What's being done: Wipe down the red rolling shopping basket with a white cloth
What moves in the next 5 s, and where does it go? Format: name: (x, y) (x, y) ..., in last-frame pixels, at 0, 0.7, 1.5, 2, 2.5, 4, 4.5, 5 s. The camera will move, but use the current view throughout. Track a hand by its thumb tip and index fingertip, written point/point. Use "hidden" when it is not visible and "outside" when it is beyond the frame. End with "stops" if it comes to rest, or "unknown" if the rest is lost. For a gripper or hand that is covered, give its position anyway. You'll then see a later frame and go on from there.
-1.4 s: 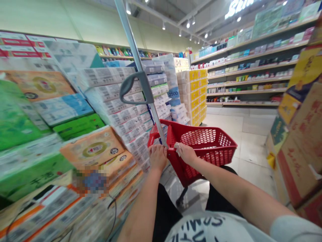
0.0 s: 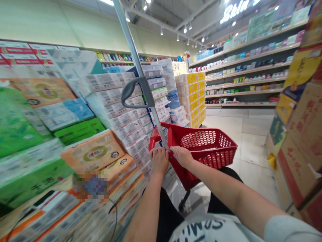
white cloth: (172, 151) (177, 152) (184, 149) (187, 154) (189, 150) (199, 154) stops
left hand: (168, 150)/(166, 150) (168, 150)/(167, 149) (168, 150)/(167, 150) (168, 150)/(167, 150) (168, 150)/(166, 150) (169, 150)/(167, 151) (169, 151)/(167, 151) (173, 155)/(176, 148)
right hand: (173, 149)/(172, 148) (178, 150)/(176, 148) (185, 150)/(183, 149) (187, 149)/(184, 148) (191, 150)/(189, 149) (199, 147)/(198, 146) (201, 148)/(199, 149) (199, 147)/(199, 149)

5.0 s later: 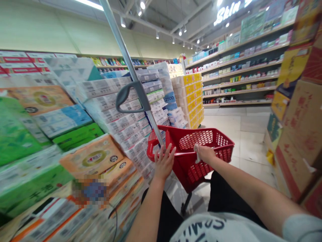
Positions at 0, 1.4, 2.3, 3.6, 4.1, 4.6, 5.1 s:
white cloth: (197, 155) (181, 162) (183, 169) (179, 155) (185, 156) (194, 156) (179, 155)
left hand: (171, 157)/(174, 150) (170, 155)/(168, 152) (169, 154)/(166, 153) (169, 154)/(166, 152) (168, 153)/(166, 152) (167, 151)/(165, 150) (164, 150)/(163, 148)
right hand: (197, 149)/(197, 151) (185, 162)/(178, 159) (182, 170)/(178, 168) (182, 158)/(175, 154) (187, 154)/(181, 150) (193, 150)/(188, 149) (182, 153)/(175, 148)

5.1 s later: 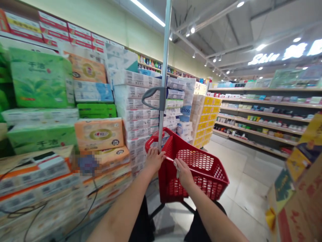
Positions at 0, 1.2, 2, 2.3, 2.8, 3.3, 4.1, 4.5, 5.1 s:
red rolling shopping basket: (185, 168) (187, 163) (187, 164) (191, 165) (199, 164) (198, 161) (183, 168) (182, 170) (185, 169)
white cloth: (177, 168) (190, 170) (205, 179) (226, 187) (232, 188) (224, 183) (175, 193) (173, 201) (174, 199)
left hand: (164, 156)/(164, 153) (164, 148)/(164, 147) (168, 152)/(167, 150) (173, 154)/(173, 152) (176, 154)/(177, 148) (170, 182)/(172, 177) (174, 174)/(170, 167) (172, 178)/(165, 167) (173, 179)/(167, 165)
right hand: (180, 167)/(175, 159) (192, 169)/(188, 162) (209, 175)/(202, 168) (231, 183)/(224, 175) (237, 186)/(231, 177) (225, 179)/(222, 172) (178, 188)/(175, 182) (175, 194)/(171, 190) (177, 193)/(173, 189)

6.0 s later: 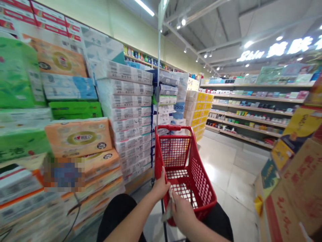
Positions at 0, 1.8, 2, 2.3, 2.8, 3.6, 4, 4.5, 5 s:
red rolling shopping basket: (181, 176) (185, 177) (184, 173) (182, 166) (180, 165) (186, 161) (188, 159) stops
white cloth: (169, 210) (158, 198) (165, 187) (164, 181) (150, 166) (158, 176) (163, 174) (170, 173) (160, 178)
left hand: (167, 183)/(161, 167) (170, 174)/(166, 162) (161, 168)/(162, 165) (160, 176)/(159, 167) (146, 161)/(146, 158) (167, 181)/(170, 174) (160, 176)/(163, 168) (167, 180)/(172, 171) (166, 181)/(173, 175)
right hand: (174, 203)/(169, 191) (161, 193)/(157, 190) (168, 188)/(166, 177) (165, 186)/(161, 176) (172, 205)/(174, 200) (178, 183)/(183, 186) (178, 182)/(182, 185) (179, 183)/(182, 185) (180, 183)/(178, 179)

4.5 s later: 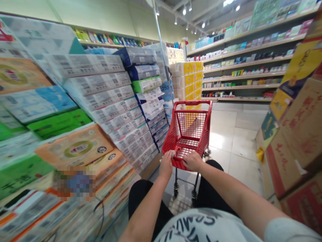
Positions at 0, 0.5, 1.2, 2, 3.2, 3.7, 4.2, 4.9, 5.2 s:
white cloth: (173, 154) (164, 161) (173, 162) (176, 171) (178, 175) (178, 176) (176, 171) (175, 172) (177, 173)
left hand: (171, 160)/(174, 152) (170, 162)/(175, 155) (168, 160)/(169, 158) (171, 167)/(173, 163) (172, 168)/(176, 164) (171, 169)/(175, 165) (172, 167)/(175, 164) (168, 166)/(170, 162) (172, 169)/(173, 163)

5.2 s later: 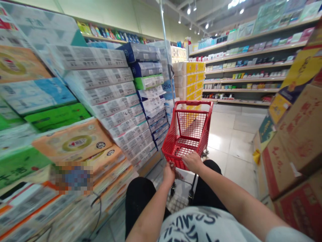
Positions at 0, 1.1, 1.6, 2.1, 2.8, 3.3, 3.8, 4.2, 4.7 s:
white cloth: (176, 172) (170, 161) (171, 162) (177, 166) (173, 156) (174, 159) (179, 153) (178, 155) (175, 153)
left hand: (170, 167)/(171, 162) (167, 160)/(168, 157) (168, 161)/(169, 159) (172, 163)/(175, 159) (170, 158)/(173, 153) (170, 154)/(173, 150) (174, 154)/(179, 150) stops

